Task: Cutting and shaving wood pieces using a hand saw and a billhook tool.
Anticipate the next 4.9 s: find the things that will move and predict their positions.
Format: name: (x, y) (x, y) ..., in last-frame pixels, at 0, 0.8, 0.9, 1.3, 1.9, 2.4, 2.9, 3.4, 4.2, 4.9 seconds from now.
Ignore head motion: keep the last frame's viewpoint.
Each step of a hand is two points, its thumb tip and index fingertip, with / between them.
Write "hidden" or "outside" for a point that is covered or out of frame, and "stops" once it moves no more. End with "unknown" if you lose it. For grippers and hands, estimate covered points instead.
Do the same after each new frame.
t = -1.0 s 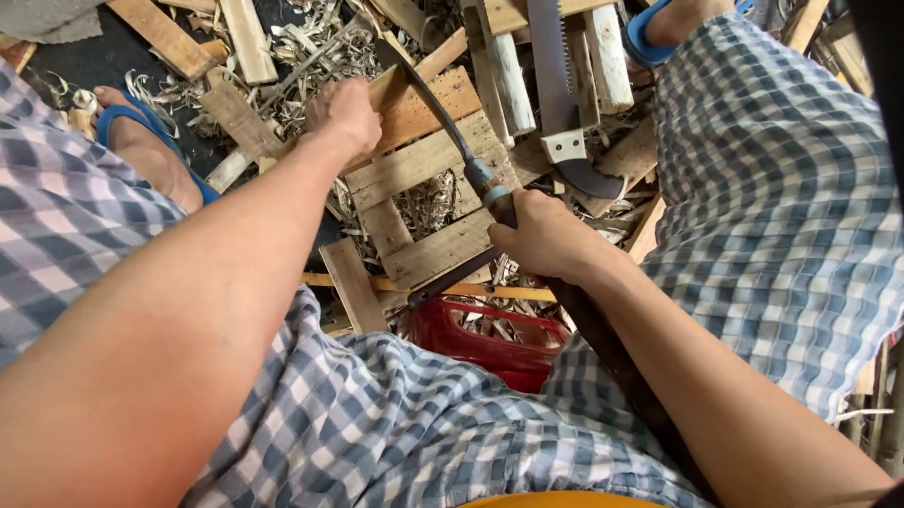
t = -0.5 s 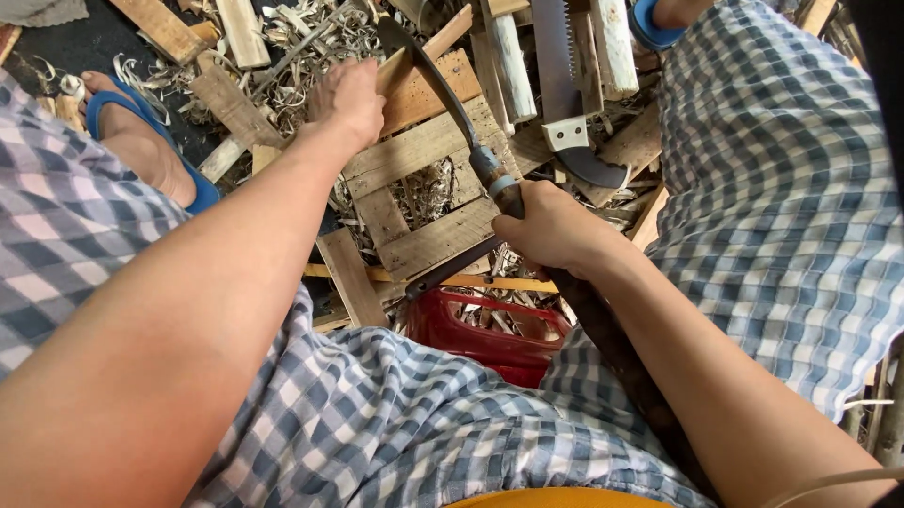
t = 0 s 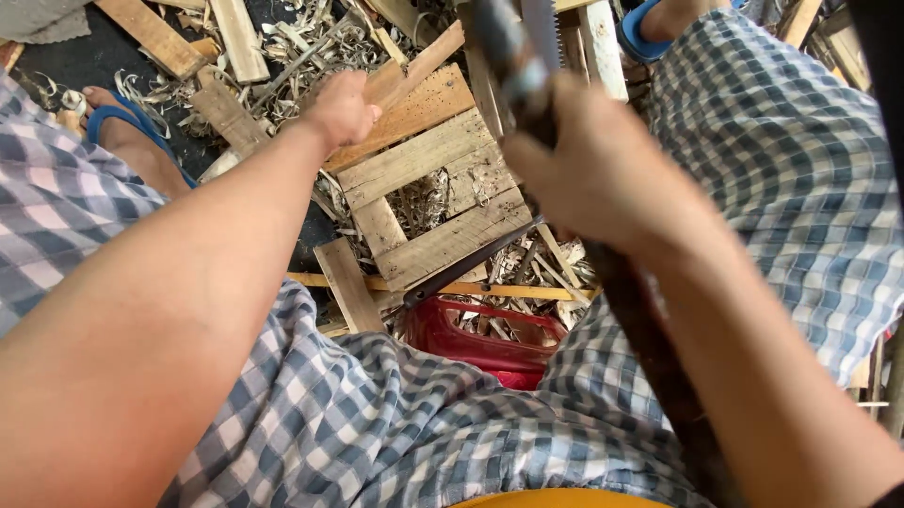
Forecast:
long-handled billhook: (537, 113) (507, 209) (506, 180) (500, 216) (545, 83) (501, 211) (543, 110) (502, 216) (507, 144) (497, 213)
left hand: (369, 120)/(367, 107) (359, 121)/(363, 109) (354, 125)/(362, 104) (361, 128)/(371, 105) (365, 125)/(373, 113) (360, 115)/(371, 114) (369, 127)/(374, 115) (368, 111)/(377, 99) (366, 101)/(377, 103) (362, 84)/(370, 108)
right hand: (510, 170)/(515, 162) (503, 232)/(509, 230) (505, 211)/(501, 203) (497, 226)/(506, 234) (506, 149)/(510, 130) (501, 238)/(509, 238) (511, 161)/(516, 156) (499, 242)/(510, 246) (502, 181)/(506, 169) (498, 239)/(504, 237)

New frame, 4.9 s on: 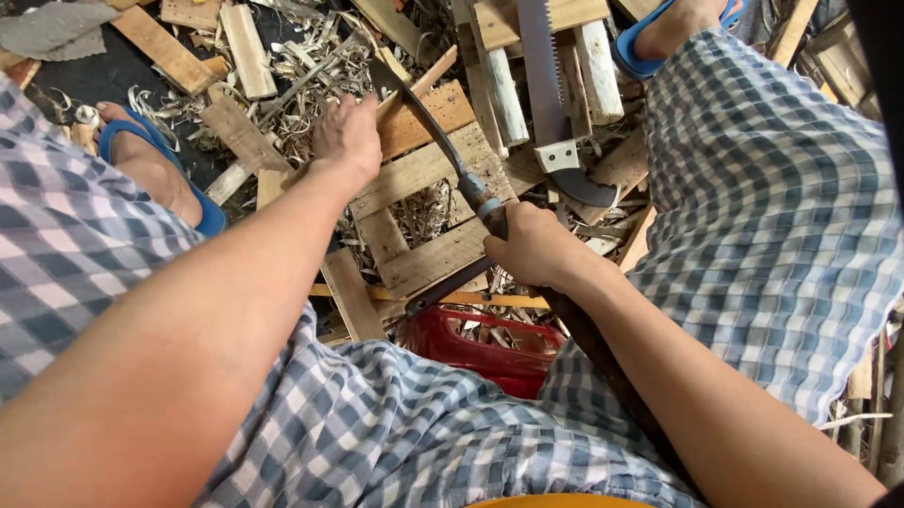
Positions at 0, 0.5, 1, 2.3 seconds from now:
long-handled billhook: (497, 222) (543, 96) (493, 221) (504, 218)
short wooden slat: (386, 110) (374, 115) (380, 113) (343, 125)
left hand: (363, 97)/(370, 120) (367, 141)/(371, 120) (358, 106)/(361, 118) (369, 122)/(365, 117)
right hand: (498, 247)/(504, 246) (506, 156)/(509, 143) (484, 247)/(494, 253) (502, 246)/(510, 248)

